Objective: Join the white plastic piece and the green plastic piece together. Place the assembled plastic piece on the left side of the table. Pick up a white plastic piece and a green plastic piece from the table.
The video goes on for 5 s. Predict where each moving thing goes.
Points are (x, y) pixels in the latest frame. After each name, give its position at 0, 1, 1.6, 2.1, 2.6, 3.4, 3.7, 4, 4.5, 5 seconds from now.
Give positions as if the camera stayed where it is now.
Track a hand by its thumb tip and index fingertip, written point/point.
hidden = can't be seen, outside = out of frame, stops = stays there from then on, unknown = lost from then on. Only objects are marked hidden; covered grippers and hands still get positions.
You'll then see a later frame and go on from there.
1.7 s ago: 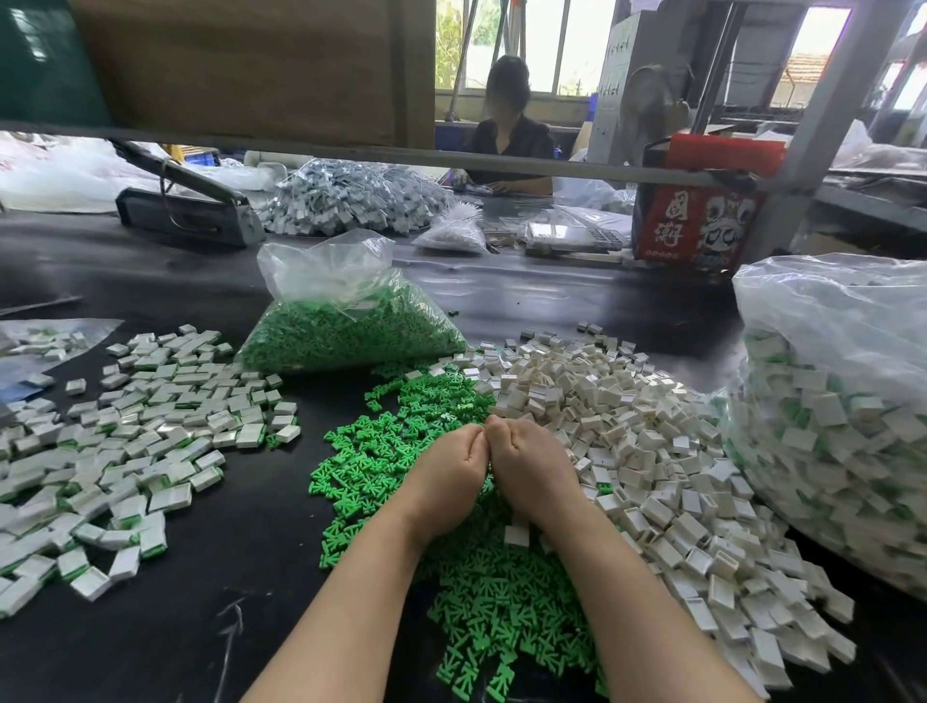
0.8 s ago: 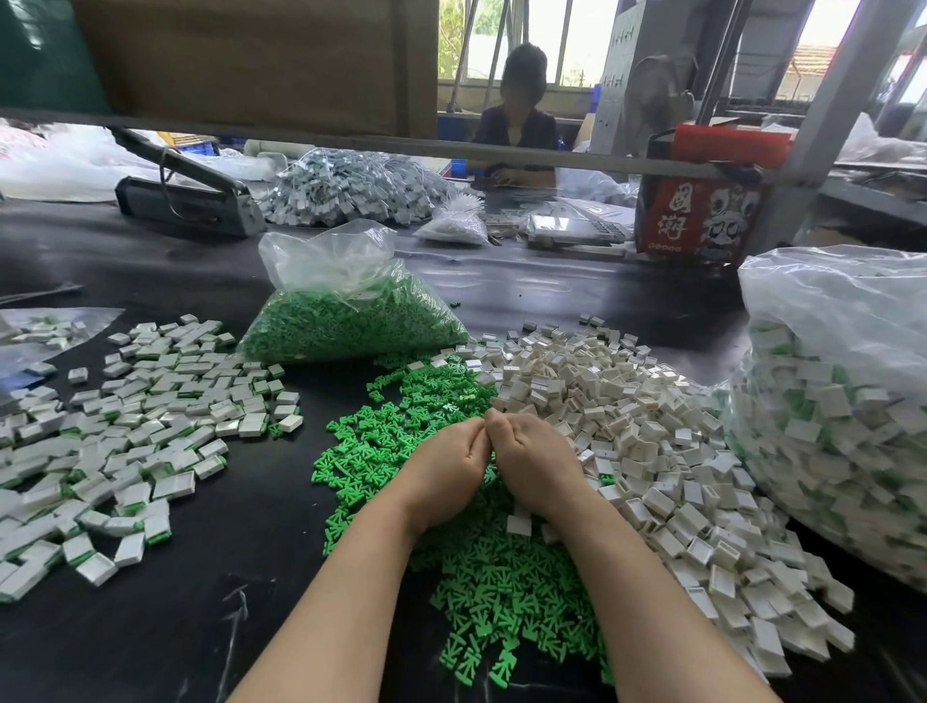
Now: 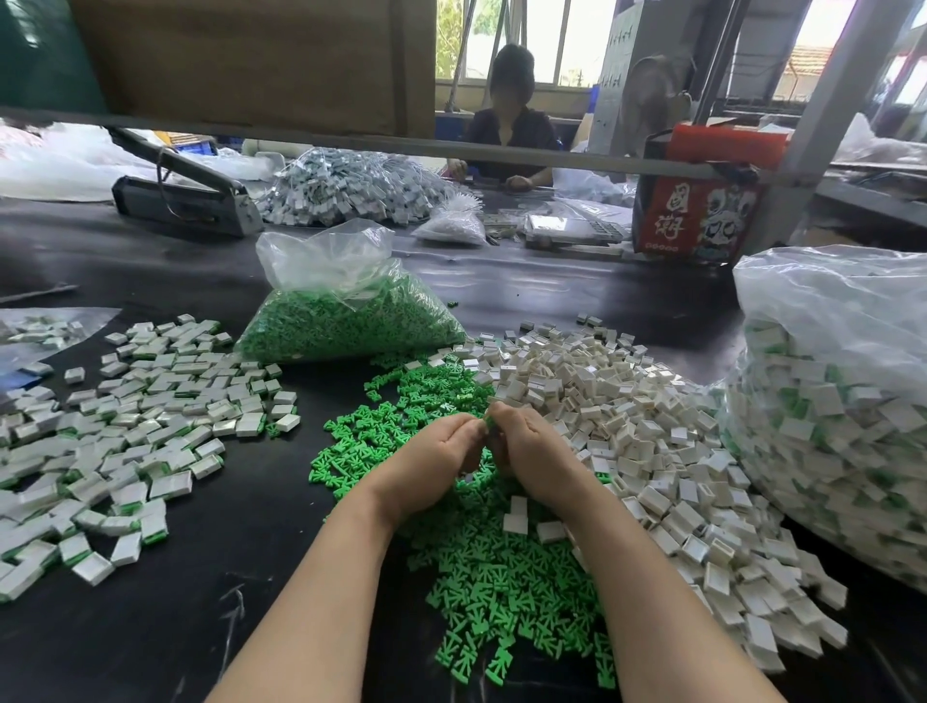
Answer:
left hand: (482, 420)/(492, 449) (487, 407)/(495, 435) (479, 410)/(491, 435) (480, 401)/(489, 419) (487, 401)/(496, 431) (492, 397)/(513, 415) (481, 402)/(492, 424) (481, 408)/(494, 431) (482, 410)/(498, 434) (468, 406)/(466, 437)
right hand: (491, 399)/(496, 446) (497, 386)/(494, 437) (491, 393)/(496, 428) (510, 376)/(509, 409) (492, 378)/(490, 415) (500, 376)/(493, 410) (491, 383)/(487, 418) (488, 388)/(487, 427) (488, 391)/(495, 431) (486, 390)/(494, 430)

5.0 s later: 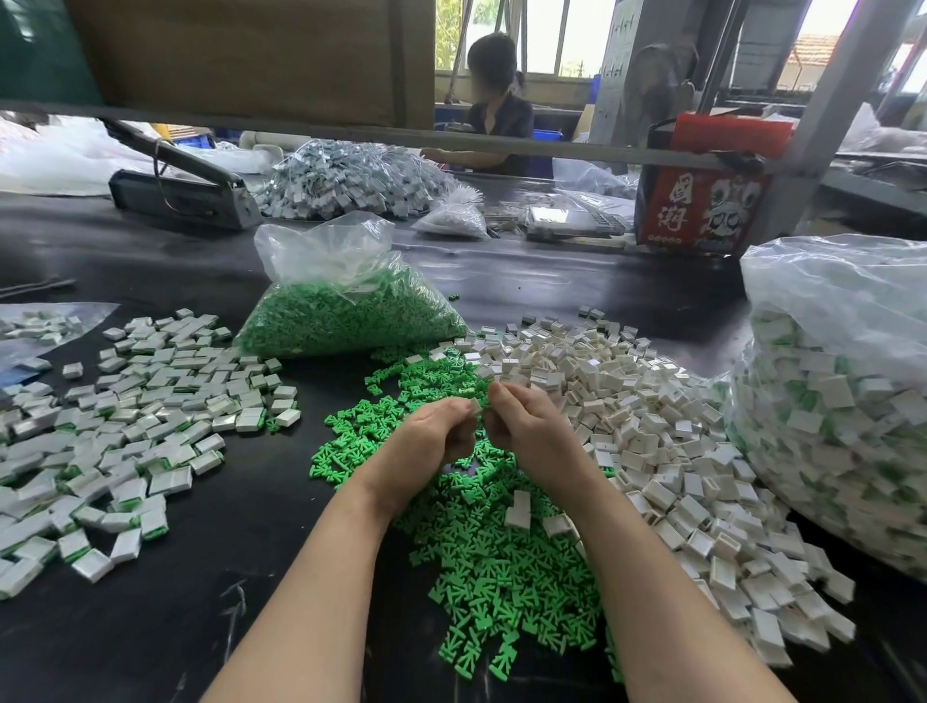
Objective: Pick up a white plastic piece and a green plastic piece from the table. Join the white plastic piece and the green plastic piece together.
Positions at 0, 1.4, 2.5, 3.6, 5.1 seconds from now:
left hand: (470, 400)/(469, 431) (471, 388)/(468, 423) (478, 389)/(482, 428) (477, 390)/(489, 413) (482, 396)/(499, 425)

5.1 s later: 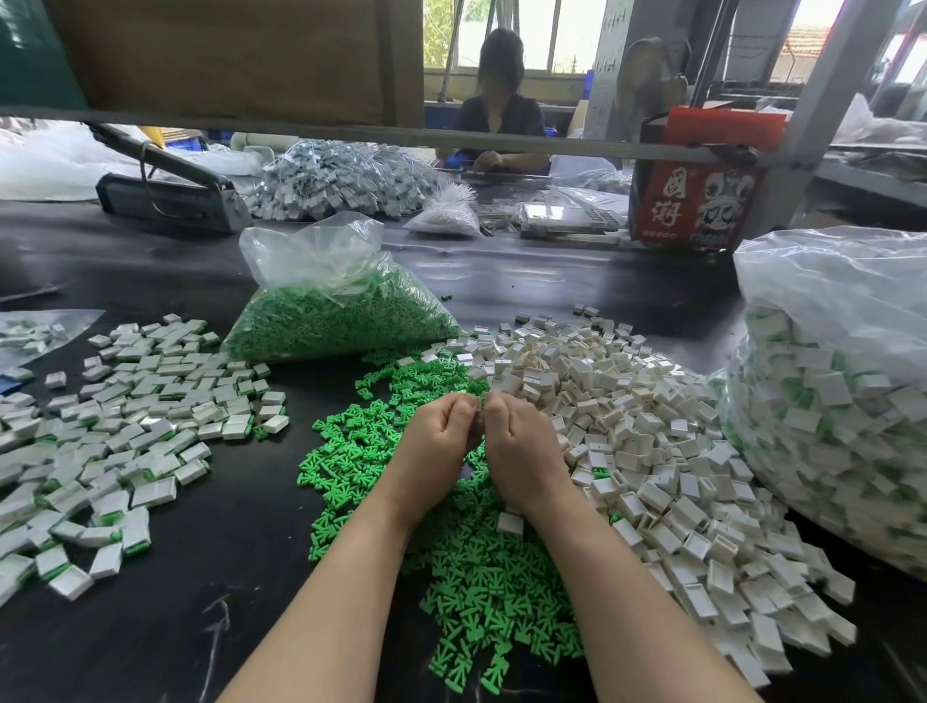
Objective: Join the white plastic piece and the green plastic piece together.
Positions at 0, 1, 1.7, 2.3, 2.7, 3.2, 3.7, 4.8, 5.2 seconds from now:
left hand: (473, 398)/(490, 427) (484, 402)/(499, 436) (482, 406)/(498, 437) (495, 408)/(505, 441) (486, 404)/(511, 430) (487, 408)/(507, 433) (481, 407)/(495, 432) (477, 408)/(469, 440) (479, 412)/(480, 436)
right hand: (489, 391)/(483, 434) (492, 399)/(482, 444) (490, 389)/(482, 443) (496, 395)/(487, 439) (500, 390)/(486, 433) (500, 384)/(492, 430) (495, 385)/(497, 432) stops

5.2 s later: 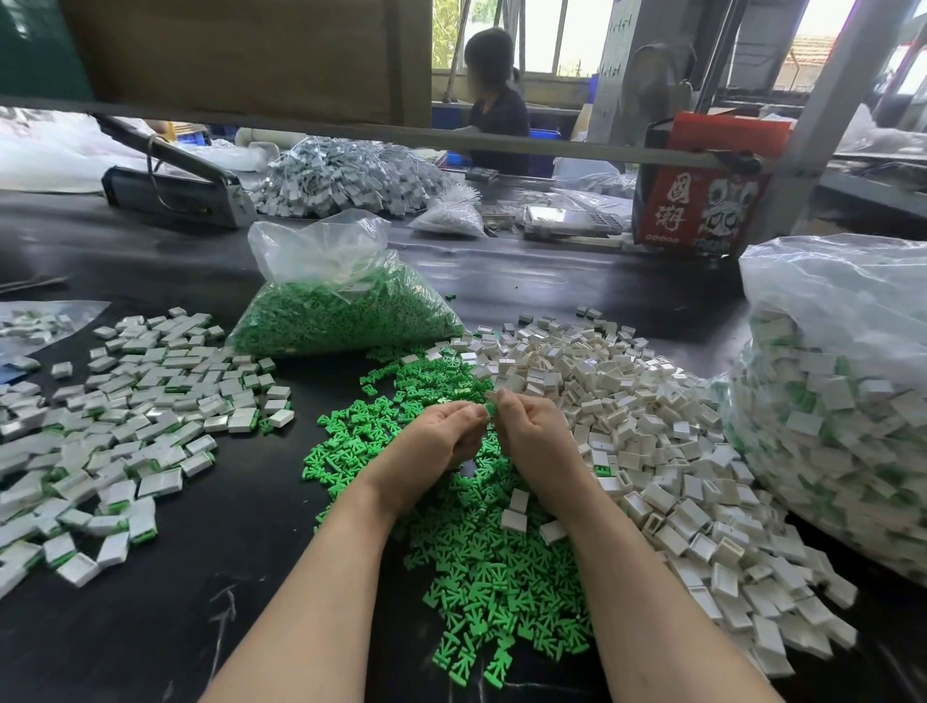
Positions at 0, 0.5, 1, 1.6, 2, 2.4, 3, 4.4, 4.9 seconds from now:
small green plastic clip: (491, 399) (492, 399) (493, 398) (512, 393) (490, 397) hidden hidden (490, 405) (488, 408)
left hand: (484, 410)/(484, 434) (485, 410)/(493, 436) (484, 407)/(490, 430) (483, 404)/(476, 435) (485, 407)/(496, 430) (487, 411)/(488, 438) (487, 405)/(504, 432) (481, 409)/(493, 436) (483, 411)/(476, 443)
right hand: (499, 391)/(506, 433) (497, 392)/(503, 436) (498, 389)/(503, 434) (519, 381)/(523, 423) (493, 389)/(497, 438) (494, 391)/(497, 438) (494, 396)/(489, 441) (496, 396)/(501, 434) (490, 400)/(504, 439)

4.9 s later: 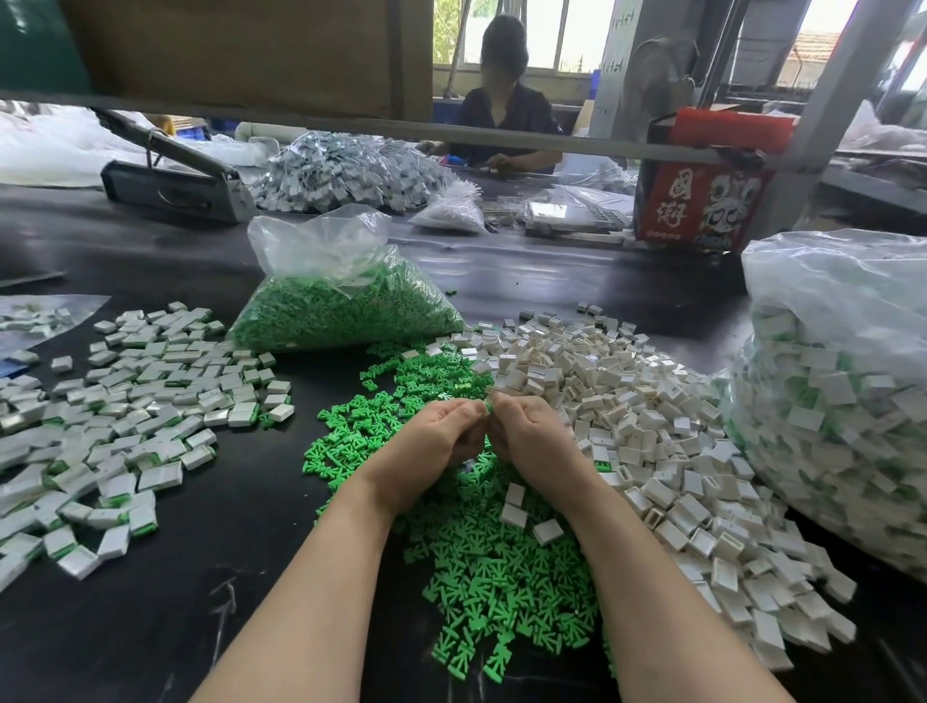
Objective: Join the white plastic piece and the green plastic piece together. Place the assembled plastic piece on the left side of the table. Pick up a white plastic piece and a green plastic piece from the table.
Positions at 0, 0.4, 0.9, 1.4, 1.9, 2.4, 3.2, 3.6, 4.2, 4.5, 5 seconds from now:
small white plastic housing: hidden hidden (477, 396) (481, 402) (485, 408) (488, 413) (461, 389) (466, 380) (469, 377) (475, 382) (477, 381)
small green plastic clip: (488, 403) hidden hidden hidden hidden hidden hidden hidden (499, 369) (502, 367) (498, 377)
white rectangular plastic piece: (514, 494) (514, 494) (514, 494) (451, 691) hidden hidden hidden hidden hidden hidden hidden
left hand: (483, 405)/(476, 438) (486, 407)/(479, 439) (482, 389)/(460, 451) (440, 361)/(457, 414) (470, 379)/(481, 430) (505, 424)/(511, 390) (471, 396)/(469, 375) (459, 387)/(460, 367) (468, 389)/(472, 364) (481, 388)/(482, 382) (480, 386)/(478, 383)
right hand: (490, 395)/(504, 433) (490, 394)/(505, 435) (491, 398)/(491, 428) (439, 553)/(467, 557) (511, 505)/(507, 490) (487, 423)/(499, 409) (488, 425)/(490, 424) (509, 380)/(505, 374) (503, 378)/(496, 362) (504, 371)/(506, 363) (498, 377)/(505, 374)

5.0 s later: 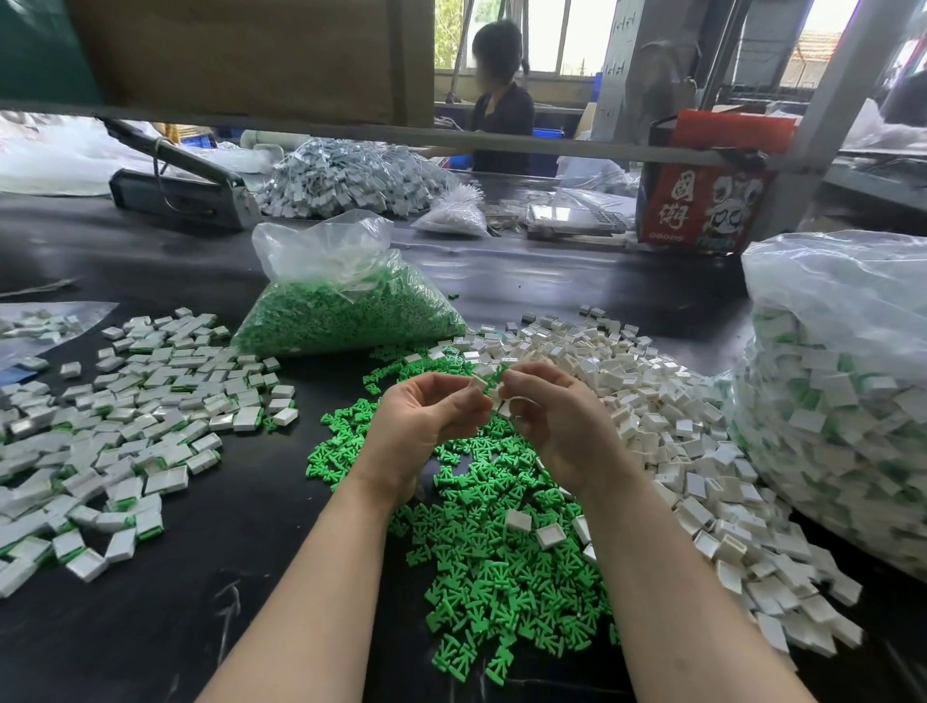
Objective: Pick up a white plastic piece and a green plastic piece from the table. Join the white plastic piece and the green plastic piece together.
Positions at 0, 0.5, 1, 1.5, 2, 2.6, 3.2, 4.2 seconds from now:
left hand: (481, 389)/(479, 387) (486, 391)/(486, 387) (481, 397)/(481, 393) (479, 397)/(483, 425) (480, 396)/(480, 429) (480, 390)/(491, 421) (479, 401)/(489, 428) (488, 400)/(504, 426)
right hand: (499, 380)/(507, 377) (489, 385)/(496, 382) (492, 377)/(494, 395) (490, 384)/(490, 415) (491, 389)/(495, 416) (492, 379)/(488, 407) (492, 389)/(482, 415) (486, 386)/(478, 427)

